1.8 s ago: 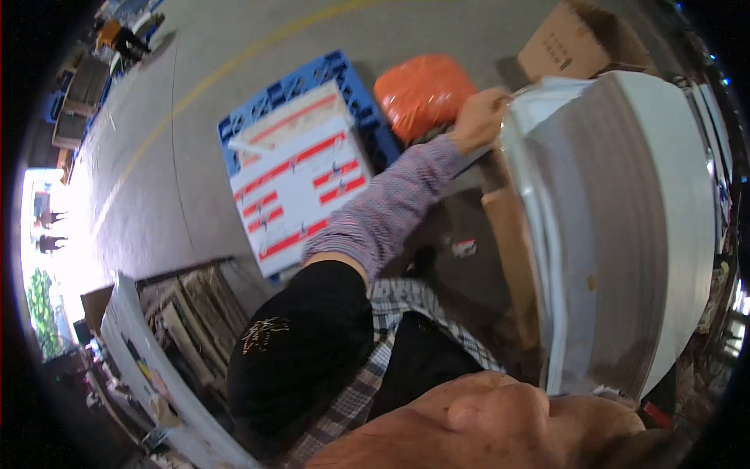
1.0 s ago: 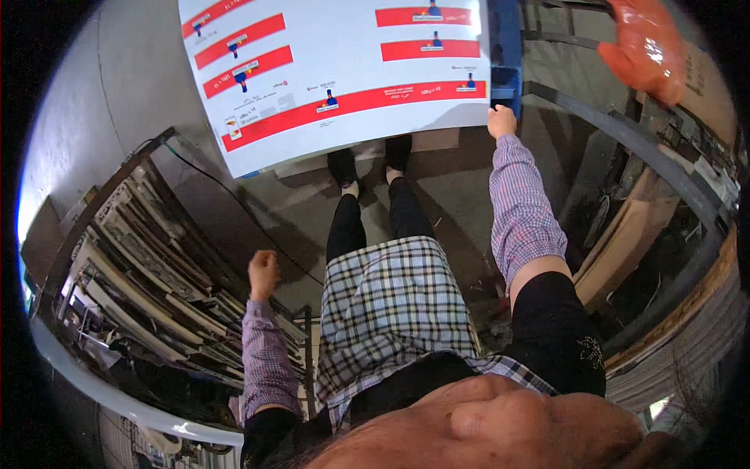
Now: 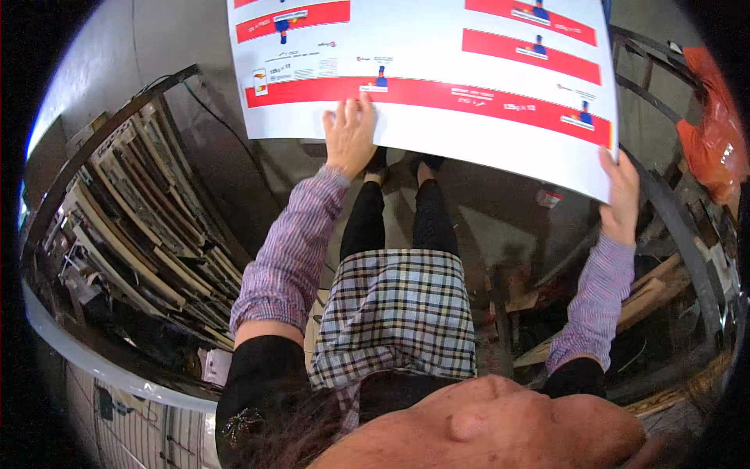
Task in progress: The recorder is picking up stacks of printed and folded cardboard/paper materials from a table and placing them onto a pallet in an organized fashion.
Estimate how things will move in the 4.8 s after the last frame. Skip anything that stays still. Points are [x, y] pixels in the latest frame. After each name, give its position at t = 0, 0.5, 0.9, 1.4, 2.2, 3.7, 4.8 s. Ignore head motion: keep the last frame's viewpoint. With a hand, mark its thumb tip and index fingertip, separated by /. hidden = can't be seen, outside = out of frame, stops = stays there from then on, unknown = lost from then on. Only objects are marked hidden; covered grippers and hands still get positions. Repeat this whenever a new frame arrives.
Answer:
bundle of red-and-white printed sheets: [416, 59] [412, 52] [410, 90] [401, 74] [398, 91] [394, 83] [438, 122]
left hand: [366, 128]/[362, 100] [366, 117]/[366, 110] [348, 65]/[342, 35] [362, 38]/[341, 8] [242, 152]/[241, 146] [280, 106]/[282, 106] [370, 43]/[358, 34]
right hand: [599, 149]/[592, 143] [524, 145]/[513, 110] [549, 131]/[541, 112] [518, 89]/[530, 66] [500, 215]/[472, 188] [511, 22]/outside [525, 88]/[535, 80]

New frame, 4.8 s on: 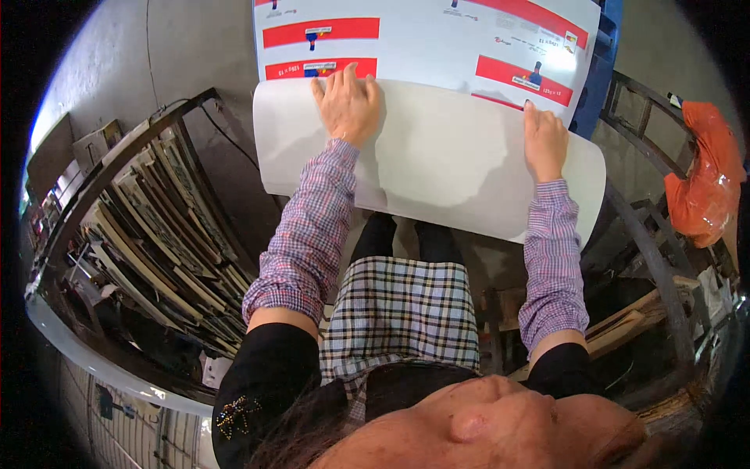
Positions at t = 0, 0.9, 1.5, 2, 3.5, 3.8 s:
bundle of red-and-white printed sheets: [434, 158] [420, 132] [432, 132] [428, 7] outside outside
left hand: [369, 79]/[358, 69] [269, 92]/[255, 80] [250, 111]/[241, 121] [263, 28]/[264, 41] unknown
right hand: [517, 117]/[529, 107] [570, 124]/[575, 117] [609, 156]/[603, 168] [603, 94]/[593, 106] [481, 451]/[471, 447] outside

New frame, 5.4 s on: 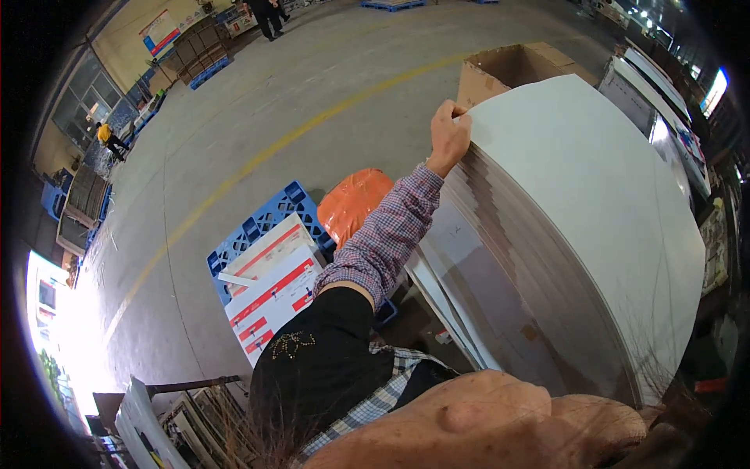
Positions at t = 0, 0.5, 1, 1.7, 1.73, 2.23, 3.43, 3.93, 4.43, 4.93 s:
bundle of red-and-white printed sheets: [275, 307] [275, 307] [275, 307] [275, 307] [280, 323] [280, 327] [286, 340] [299, 340] [299, 350] [283, 345]
left hand: [459, 109]/[457, 114] [462, 115]/[462, 111] [320, 316]/[324, 316] [302, 431]/[304, 433] [307, 431]/[309, 433] [305, 420]/[309, 423] [272, 359]/[273, 356] [273, 341]/[263, 336] [256, 367]/[243, 372] [276, 397]/[283, 403]
right hand: [654, 408]/[660, 410] [662, 402]/[665, 395] [551, 367]/[554, 358] [376, 316]/[381, 316] [379, 315]/[384, 314] [364, 319]/[377, 316] [330, 325]/[319, 324] [312, 312]/[307, 301] [321, 322]/[318, 309] [349, 353]/[338, 351]

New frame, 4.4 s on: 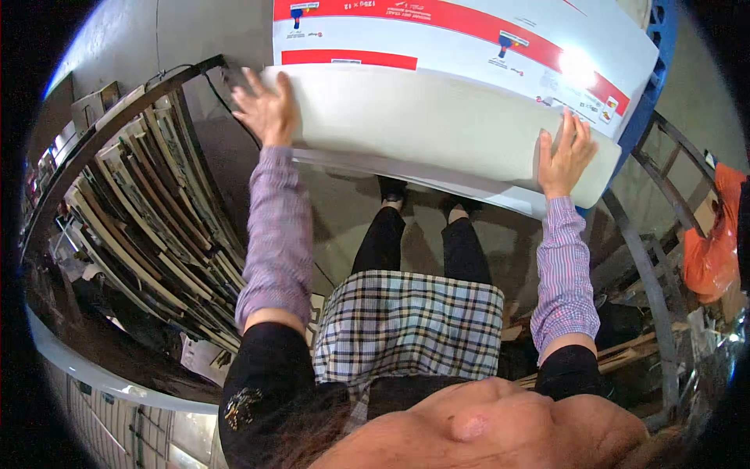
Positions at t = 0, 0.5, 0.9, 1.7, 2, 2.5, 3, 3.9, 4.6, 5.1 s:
bundle of red-and-white printed sheets: [439, 117] [453, 133] [474, 118] [455, 117] [433, 94] [469, 139] [477, 96] [488, 168] outside [503, 127]
left hand: [286, 73]/[241, 72] [294, 161]/[301, 168] [317, 138]/[322, 136] [318, 118]/[323, 111] [315, 100]/[299, 100] [420, 36]/[406, 41] [408, 33]/[403, 35] [270, 118]/[265, 146] [293, 9]/[290, 10] [244, 69]/[240, 79]
right hand: [542, 132]/[568, 111] [528, 253]/[515, 220] outside outside [544, 174]/[528, 108] [486, 210]/[487, 172] [579, 83]/[585, 83] [628, 131]/[630, 129] [655, 120]/[650, 133] [632, 151]/[637, 160]

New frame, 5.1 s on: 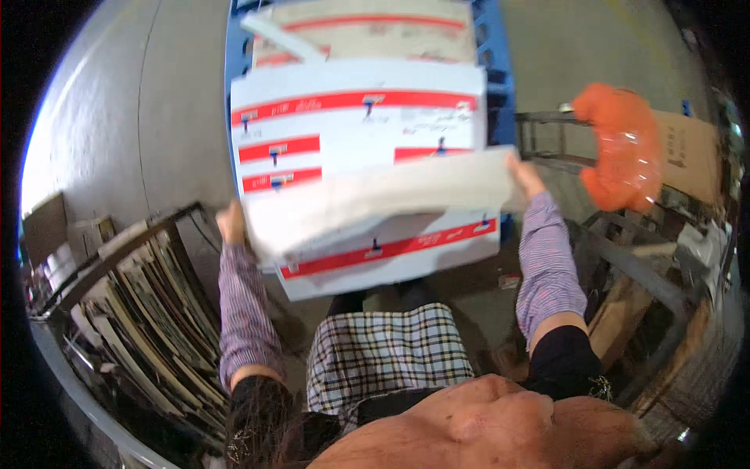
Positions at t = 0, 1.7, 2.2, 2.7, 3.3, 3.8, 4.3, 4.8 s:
bundle of red-and-white printed sheets: [363, 152] [363, 152] [363, 152] [363, 152] [363, 152] [363, 152] [358, 179] [369, 190]

